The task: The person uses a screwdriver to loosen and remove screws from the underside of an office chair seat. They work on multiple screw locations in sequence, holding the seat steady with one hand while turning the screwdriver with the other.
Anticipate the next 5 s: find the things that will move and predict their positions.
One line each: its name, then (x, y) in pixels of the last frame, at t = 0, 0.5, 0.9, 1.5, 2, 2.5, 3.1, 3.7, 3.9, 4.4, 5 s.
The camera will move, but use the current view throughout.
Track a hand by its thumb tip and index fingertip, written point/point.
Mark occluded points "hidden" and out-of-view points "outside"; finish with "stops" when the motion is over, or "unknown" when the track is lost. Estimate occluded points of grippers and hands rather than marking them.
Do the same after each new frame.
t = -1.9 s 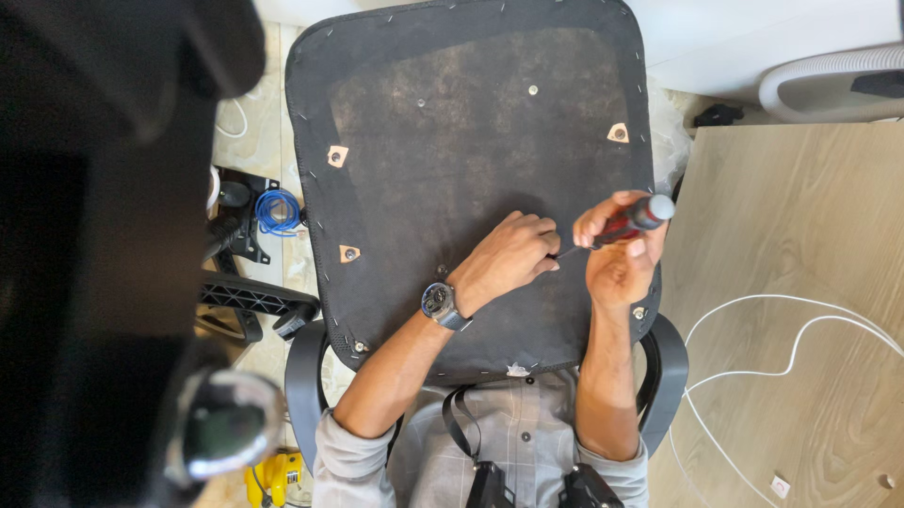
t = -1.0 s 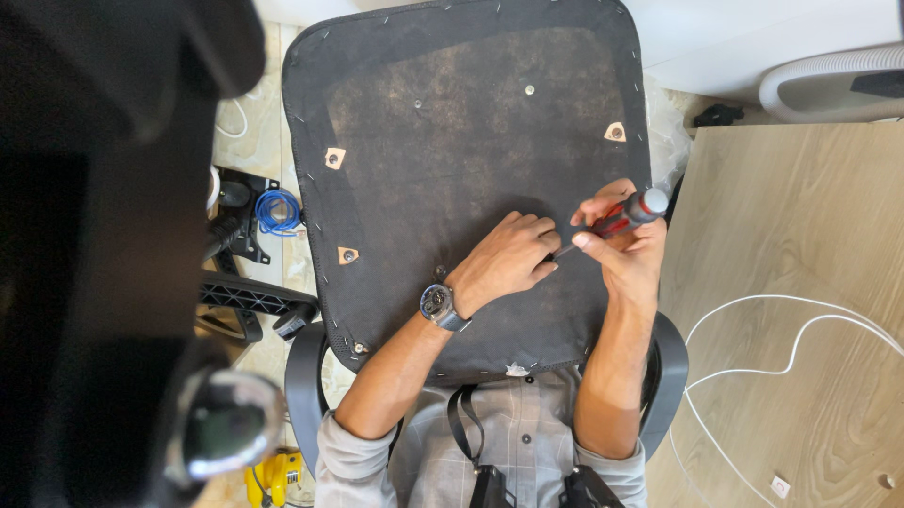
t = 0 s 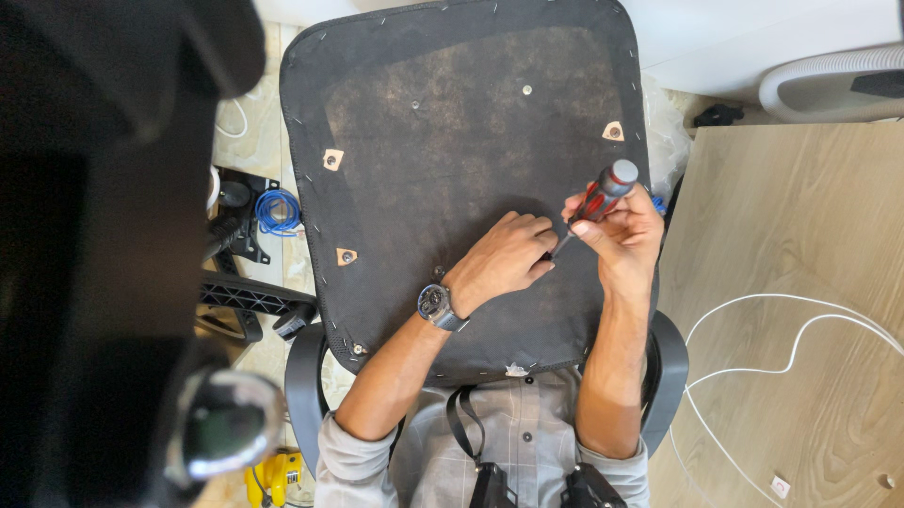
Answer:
red and black screwdriver: (595, 206) (596, 199) (621, 213) (617, 207) (625, 213) (614, 213) (624, 212) (609, 200) (615, 216) (624, 211) (611, 188)
right hand: (573, 222)/(595, 188) (589, 222)/(587, 184) (583, 229)/(596, 196) (583, 230)/(593, 192) (568, 231)/(592, 199) (566, 230)/(586, 205) (573, 220)/(587, 200) (594, 233)/(599, 192) (570, 235)/(597, 192) (572, 227)/(591, 196) (579, 210)/(590, 184)

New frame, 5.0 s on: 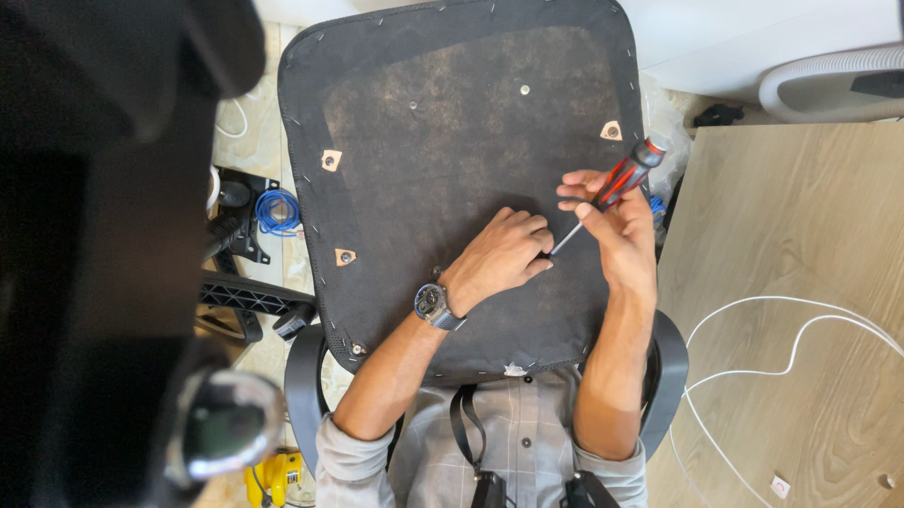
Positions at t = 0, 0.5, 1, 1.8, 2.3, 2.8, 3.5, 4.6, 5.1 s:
red and black screwdriver: (613, 188) (621, 199) (615, 202) (614, 206) (603, 218) (592, 227) (602, 222) (612, 221) (600, 207)
right hand: (581, 210)/(591, 184) (574, 215)/(584, 192) (571, 222)/(591, 190) (594, 223)/(606, 184) (578, 236)/(590, 200) (573, 253)/(578, 215) (581, 247)/(581, 208) (566, 238)/(595, 217) (568, 236)/(578, 205)

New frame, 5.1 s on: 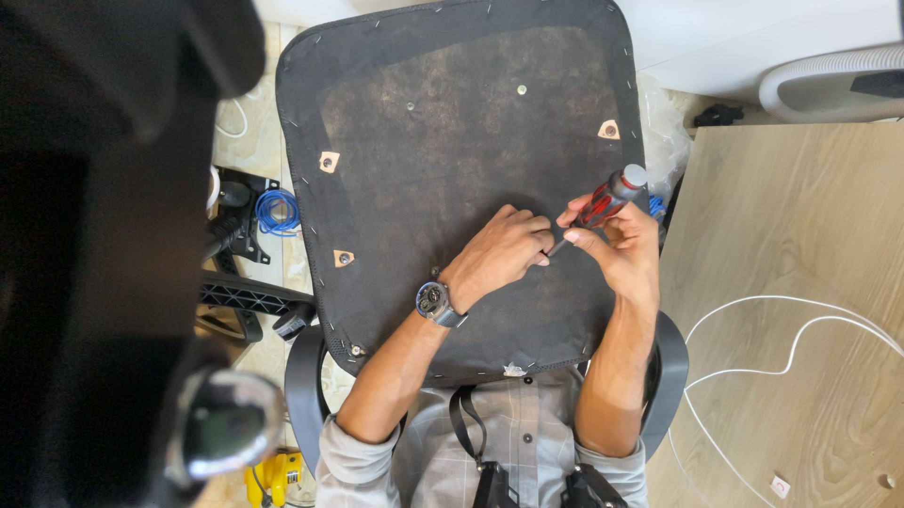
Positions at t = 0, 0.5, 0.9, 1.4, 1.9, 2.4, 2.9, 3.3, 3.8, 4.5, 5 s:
red and black screwdriver: (599, 206) (596, 205) (604, 207) (607, 234) (602, 215) (600, 188) (592, 183) (592, 180) (589, 186) (590, 188) (589, 180)
left hand: (547, 261)/(537, 259) (550, 267)/(540, 257) (550, 266)/(537, 260) (549, 266)/(541, 260) (552, 264)/(539, 256) (515, 203)/(504, 194) (513, 190)/(511, 155) (518, 198)/(510, 154) (522, 201)/(504, 150) stops
right hand: (567, 235)/(577, 205) (582, 231)/(580, 198) (567, 230)/(595, 203) (576, 252)/(578, 220) (562, 229)/(575, 221) (573, 194)/(597, 161) (569, 194)/(596, 155) (572, 199)/(602, 160) (562, 196)/(592, 159) (561, 191)/(588, 162) (564, 202)/(591, 161)

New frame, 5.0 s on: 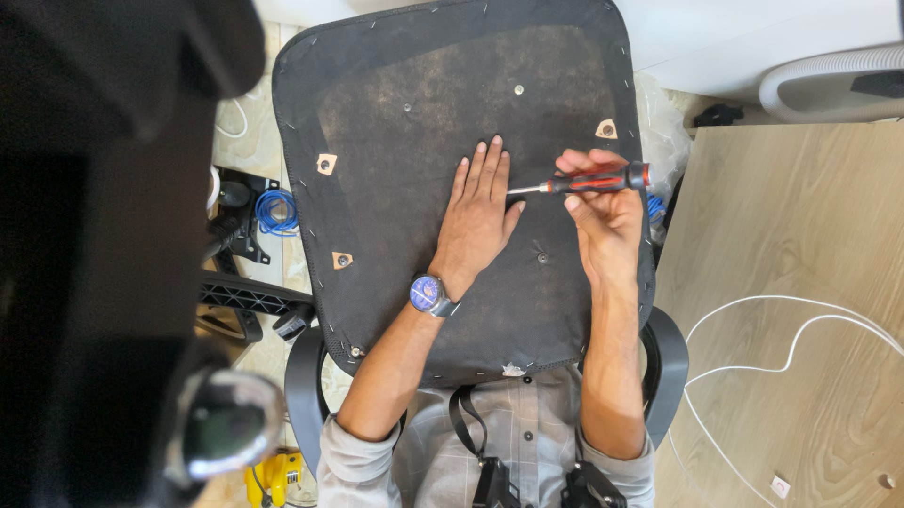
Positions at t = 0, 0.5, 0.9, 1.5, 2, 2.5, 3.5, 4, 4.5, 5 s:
red and black screwdriver: (589, 182) (591, 194) (587, 176) (587, 202) (588, 179) (589, 188) (589, 182) (592, 199) (594, 192) (591, 191)
right hand: (564, 203)/(591, 163) (559, 195)/(591, 162) (559, 200)/(589, 160) (549, 206)/(583, 172) (567, 200)/(600, 160) (561, 199)/(591, 164) (572, 189)/(598, 155) (576, 188)/(594, 172) (563, 198)/(604, 169) (567, 205)/(604, 173)

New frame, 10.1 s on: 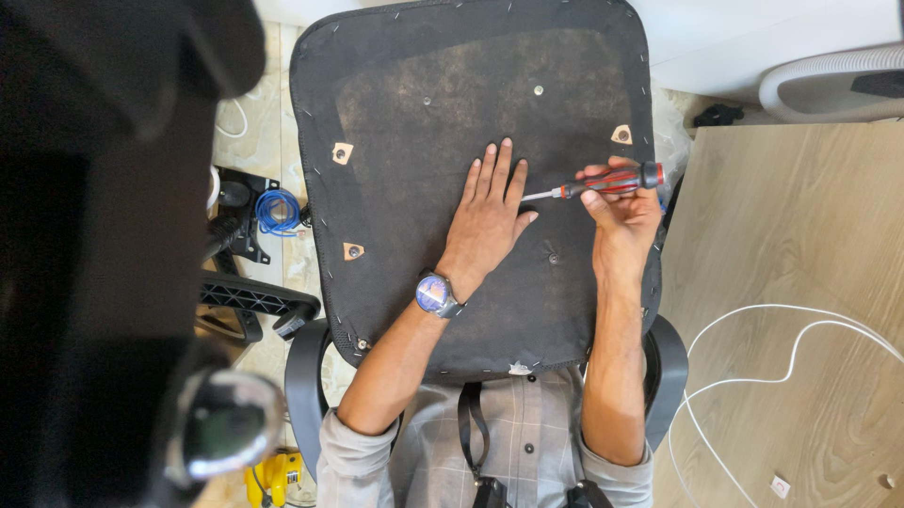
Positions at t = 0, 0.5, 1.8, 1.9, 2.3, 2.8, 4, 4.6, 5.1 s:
red and black screwdriver: (603, 183) (604, 191) (606, 173) (606, 183) (595, 178) (594, 167) (597, 178) (652, 163) (677, 217)
black office chair seat: (479, 188) (479, 189) (472, 189) (472, 189) (472, 188) (471, 188) (474, 190) (475, 185) (496, 226)
left hand: (537, 213)/(522, 161) (536, 214)/(521, 160) (531, 211)/(516, 161) (530, 208)/(517, 160) (528, 208)/(510, 156) (528, 210)/(510, 158) (529, 217)/(519, 168) (365, 151)/(285, 113) (387, 195)/(320, 132)
right hand: (583, 195)/(612, 163) (582, 184)/(607, 165) (584, 184)/(618, 152) (575, 187)/(617, 157) (574, 182)/(600, 149) (575, 188)/(600, 148) (572, 192)/(599, 158) (613, 166)/(652, 169) (643, 253)/(682, 237)

